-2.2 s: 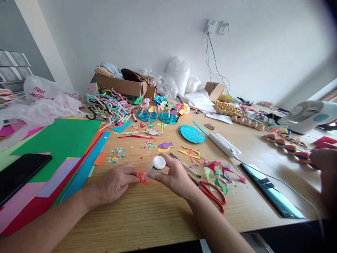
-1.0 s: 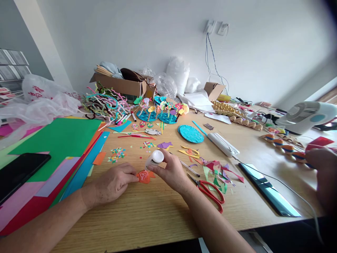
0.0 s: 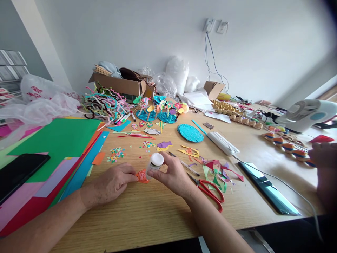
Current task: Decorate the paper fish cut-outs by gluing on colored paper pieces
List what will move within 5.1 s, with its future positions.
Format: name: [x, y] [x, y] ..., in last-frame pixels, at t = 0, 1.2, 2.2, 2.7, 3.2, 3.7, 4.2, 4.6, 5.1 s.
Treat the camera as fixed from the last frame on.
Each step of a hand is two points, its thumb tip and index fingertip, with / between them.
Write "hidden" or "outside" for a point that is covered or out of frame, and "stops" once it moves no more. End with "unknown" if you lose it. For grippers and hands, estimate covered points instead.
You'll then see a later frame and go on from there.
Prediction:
white glue bottle: [155, 163] [152, 167] [153, 169] [153, 168] [152, 169] [155, 166] [155, 162] [150, 161] [152, 159]
right hand: [146, 171]/[154, 167] [142, 176]/[152, 171] [145, 177]/[153, 172] [144, 178]/[153, 173] [143, 179]/[153, 173] [146, 175]/[156, 170] [146, 168]/[154, 165] [142, 167]/[150, 164] [144, 164]/[153, 161]

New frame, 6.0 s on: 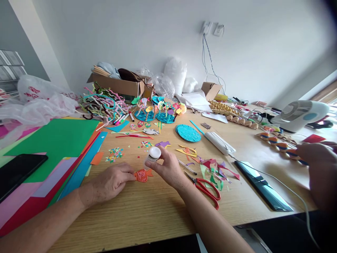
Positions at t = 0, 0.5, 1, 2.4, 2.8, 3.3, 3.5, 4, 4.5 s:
white glue bottle: [153, 157] [153, 159] [147, 161] [153, 162] [153, 159] [147, 161] stops
right hand: [144, 162]/[152, 159] [144, 167]/[154, 165] [139, 167]/[148, 164] [145, 169]/[153, 166] [145, 165]/[152, 162] [139, 169]/[147, 163] [138, 168]/[146, 162] [141, 167]/[148, 162] [138, 169]/[146, 163]

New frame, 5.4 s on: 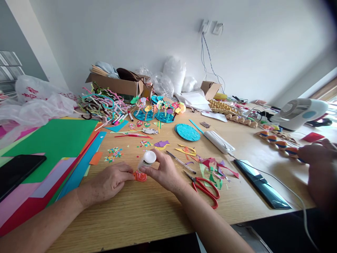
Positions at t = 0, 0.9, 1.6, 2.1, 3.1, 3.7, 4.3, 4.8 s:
white glue bottle: [147, 161] [151, 162] [167, 145] [163, 154] [174, 122] stops
left hand: [122, 177]/[138, 181] [120, 178]/[138, 182] [127, 167]/[138, 166] [172, 158]/[172, 149] [127, 163]/[135, 166] [118, 162]/[133, 163] [118, 131]/[120, 135] [120, 129]/[121, 131]
right hand: [139, 168]/[147, 163] [143, 170]/[152, 166] [173, 141]/[169, 144] [174, 149]/[165, 150] [172, 124]/[174, 124] [177, 128]/[180, 127] [147, 165]/[142, 168] [150, 164]/[146, 168]

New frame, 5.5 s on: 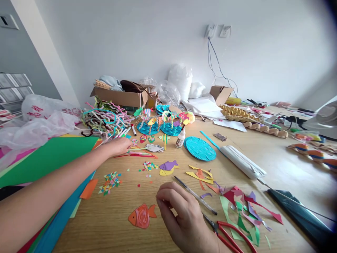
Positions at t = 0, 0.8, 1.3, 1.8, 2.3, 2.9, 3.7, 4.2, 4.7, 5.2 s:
long red paper strip: [132, 155] [132, 155] [132, 155] [132, 155] [132, 155] [130, 155] [124, 157] [121, 159] stops
left hand: [126, 148]/[127, 152] [127, 147]/[127, 151] [129, 149]/[128, 148] [129, 149]/[128, 148] [130, 149]/[132, 153] [126, 151]/[129, 155] [136, 149]/[136, 153] [135, 148]/[137, 151] [139, 155]/[141, 158] [139, 153]/[139, 157]

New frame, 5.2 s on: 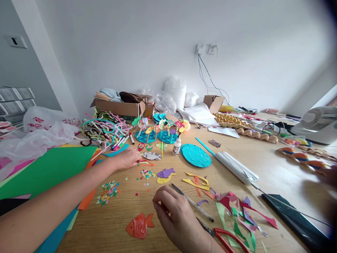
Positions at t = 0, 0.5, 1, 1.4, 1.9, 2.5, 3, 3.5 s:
short green paper strip: hidden hidden hidden hidden hidden [155, 197] [151, 213] [149, 237]
left hand: [137, 161]/[137, 165] [137, 162]/[137, 165] [136, 156]/[135, 160] [134, 145]/[132, 147] [151, 162]/[149, 162] [151, 198]/[155, 202] [143, 205]/[137, 208] [146, 226]/[141, 228]
right hand: [159, 202]/[156, 209] [159, 202]/[155, 209] [160, 203]/[155, 209] [159, 204]/[154, 210] [161, 193]/[160, 196] [158, 200]/[161, 209] [169, 229]/[169, 236] outside

